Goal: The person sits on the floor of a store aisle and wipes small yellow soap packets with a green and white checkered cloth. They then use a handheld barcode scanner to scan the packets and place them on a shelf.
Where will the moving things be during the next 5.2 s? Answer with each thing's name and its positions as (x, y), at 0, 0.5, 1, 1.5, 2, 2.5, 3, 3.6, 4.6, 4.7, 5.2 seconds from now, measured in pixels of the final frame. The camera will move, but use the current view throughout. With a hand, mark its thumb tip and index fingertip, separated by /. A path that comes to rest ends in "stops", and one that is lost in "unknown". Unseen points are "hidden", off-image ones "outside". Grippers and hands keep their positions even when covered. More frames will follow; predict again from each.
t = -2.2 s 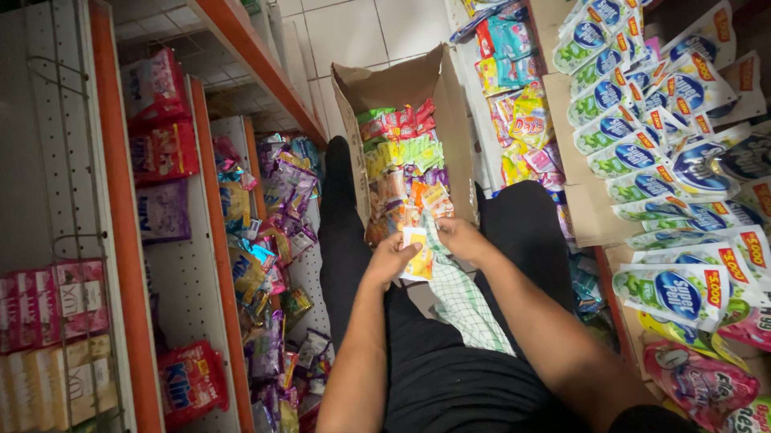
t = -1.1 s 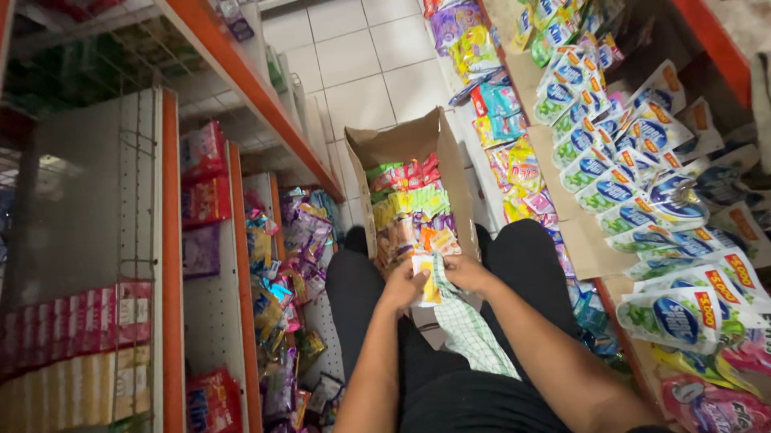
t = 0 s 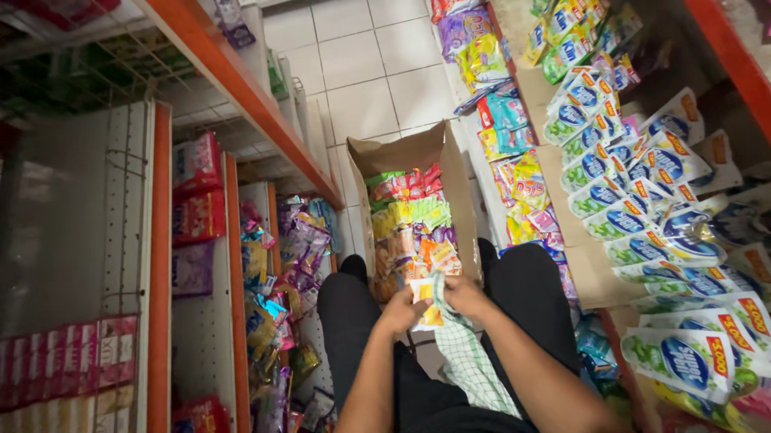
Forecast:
left hand: (431, 301)/(432, 291) (436, 311)/(437, 303) (434, 313)/(432, 300) (437, 317)/(436, 306) (435, 318)/(432, 305) (429, 301)/(424, 292) (424, 294)/(422, 286) (418, 290)/(419, 285) (415, 283)/(420, 288) (415, 282)/(421, 287) (414, 277)/(416, 280)
right hand: (436, 293)/(431, 289) (449, 281)/(443, 282) (448, 282)/(442, 282) (443, 290)/(439, 289) (447, 289)/(440, 282) (450, 276)/(447, 276) (445, 278)/(439, 274) (437, 288)/(432, 280) stops

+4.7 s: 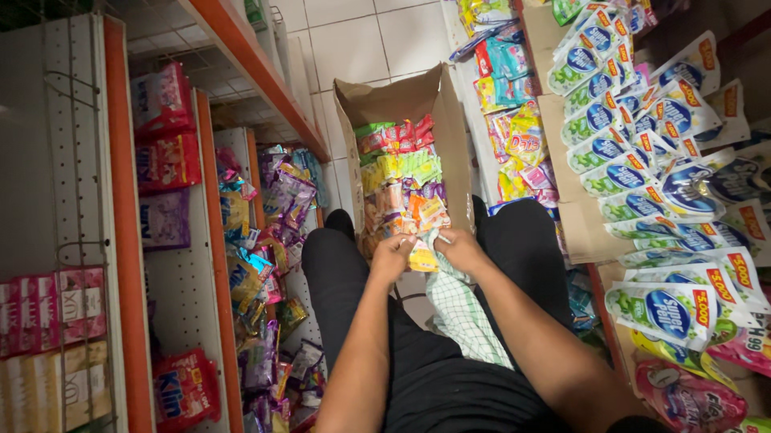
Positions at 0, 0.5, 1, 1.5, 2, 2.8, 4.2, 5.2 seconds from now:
left hand: (414, 238)/(419, 243) (413, 234)/(415, 236) (420, 236)/(422, 238) (418, 239)/(421, 238) (424, 248)/(421, 238) (429, 250)/(428, 245) (427, 251)/(424, 237) (426, 264)/(425, 246)
right hand: (435, 243)/(431, 239) (432, 247)/(428, 241) (432, 241)/(430, 241) (431, 238)/(429, 235) (432, 235)/(432, 233) (435, 232)/(430, 231) stops

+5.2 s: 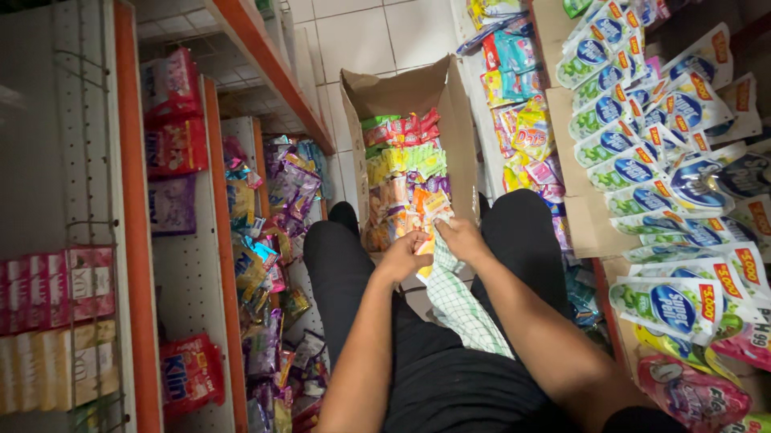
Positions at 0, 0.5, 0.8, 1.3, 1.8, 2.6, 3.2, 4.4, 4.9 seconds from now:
yellow soap packet: (425, 255) (418, 233) (415, 219) (412, 220) (414, 222) (423, 229) stops
left hand: (432, 260)/(431, 241) (414, 230)/(408, 218) (405, 221)/(405, 209) (415, 226)/(415, 214) (417, 231)/(417, 215) (425, 236)/(423, 220) (427, 240)/(428, 228) stops

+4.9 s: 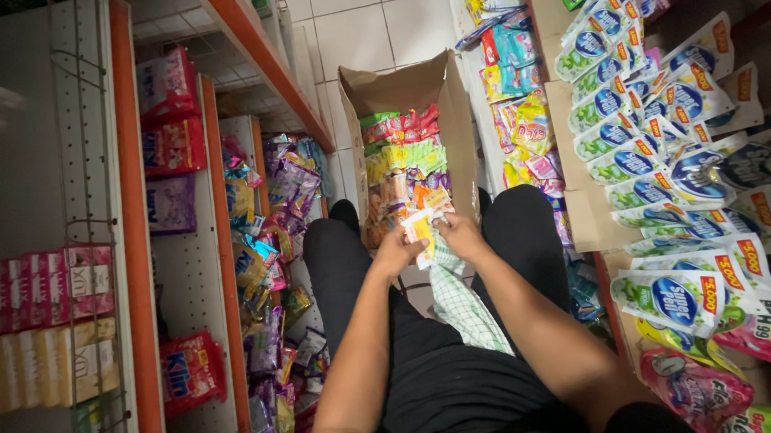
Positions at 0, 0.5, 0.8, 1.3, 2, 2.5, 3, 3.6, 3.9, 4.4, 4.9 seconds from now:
yellow soap packet: (420, 236) (417, 232) (411, 225) (407, 221) (411, 222) (419, 238) (423, 241) (420, 237) (422, 238) (415, 235) (409, 228)
left hand: (427, 243)/(423, 229) (421, 240)/(418, 224) (416, 233)/(412, 220) (411, 226)/(405, 213) (401, 225)/(410, 226) (411, 235)/(422, 242) (418, 229)/(426, 235) (413, 224)/(422, 230) (414, 226)/(424, 228) (405, 222)/(416, 224) (413, 227)/(412, 219)
right hand: (435, 222)/(439, 225) (437, 226)/(437, 228) (431, 237)/(430, 240) (429, 233)/(425, 234) (435, 234)/(425, 210) (436, 226)/(432, 223) (444, 220)/(438, 216) (440, 224)/(434, 220) (444, 220)/(438, 216) (437, 231)/(435, 237) (433, 237)/(427, 236)

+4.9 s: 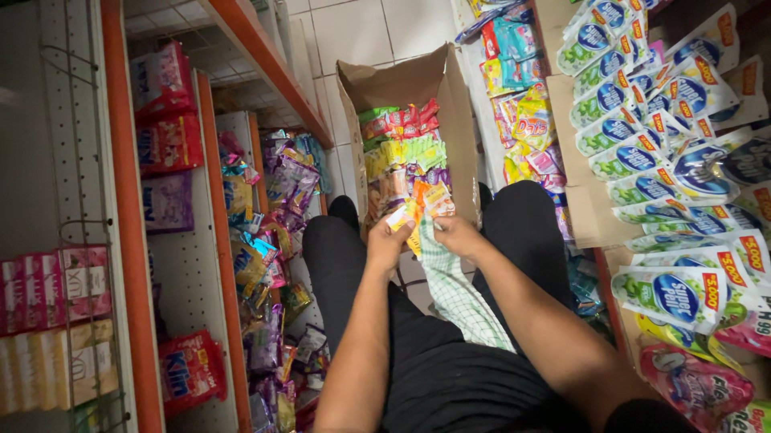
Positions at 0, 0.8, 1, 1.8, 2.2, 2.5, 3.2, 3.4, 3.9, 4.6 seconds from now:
yellow soap packet: (407, 224) (414, 221) (412, 220) (426, 238) (427, 239) (428, 238) (425, 237) (420, 237) (413, 228) (417, 229)
left hand: (411, 223)/(410, 214) (411, 222)/(405, 212) (410, 224)/(401, 211) (430, 244)/(428, 238) (430, 247)/(428, 237) (431, 248)/(429, 235) (433, 239)/(432, 227) (428, 239)/(428, 227) (420, 226)/(419, 214) (426, 234)/(423, 220)
right hand: (431, 232)/(426, 231) (446, 211)/(438, 208) (441, 218)/(435, 210) (444, 218)/(436, 213) (445, 207)/(437, 207) (443, 216)/(438, 211) (440, 211)/(432, 212) (438, 217)/(434, 214) (434, 218)/(425, 214) (437, 213)/(432, 212)

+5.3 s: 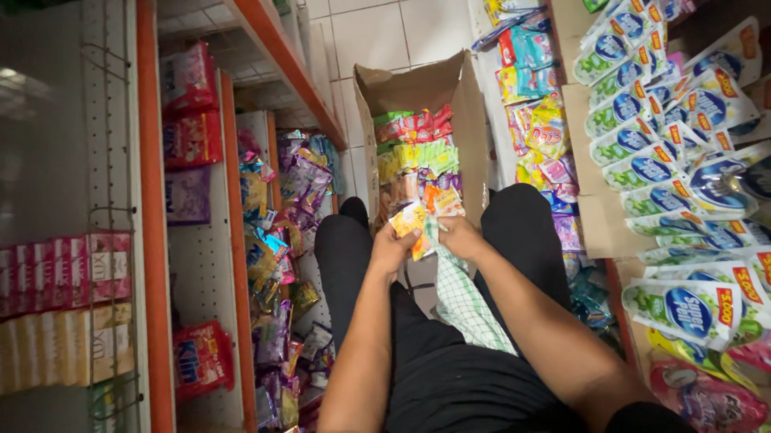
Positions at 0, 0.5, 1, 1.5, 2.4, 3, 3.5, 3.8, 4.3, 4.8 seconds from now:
yellow soap packet: (412, 226) (410, 223) (408, 219) (427, 224) (409, 234) (378, 242) (342, 271) (301, 318) outside hidden
green and white checkered cloth: (463, 298) (462, 296) (461, 294) (463, 292) (459, 299) (447, 305) (424, 343) (424, 343) (424, 343) hidden
left hand: (419, 231)/(416, 219) (414, 224)/(410, 214) (411, 220)/(407, 207) (429, 235)/(424, 219) (411, 242)/(407, 228) (378, 254)/(372, 240) (342, 285)/(337, 272) (296, 340)/(296, 325) outside unknown
right hand: (433, 231)/(430, 229) (438, 227)/(433, 223) (439, 226)/(429, 222) (453, 210)/(446, 204) (435, 234)/(429, 226) (425, 239)/(421, 244) (378, 259)/(370, 258) (331, 299)/(331, 298) outside unknown

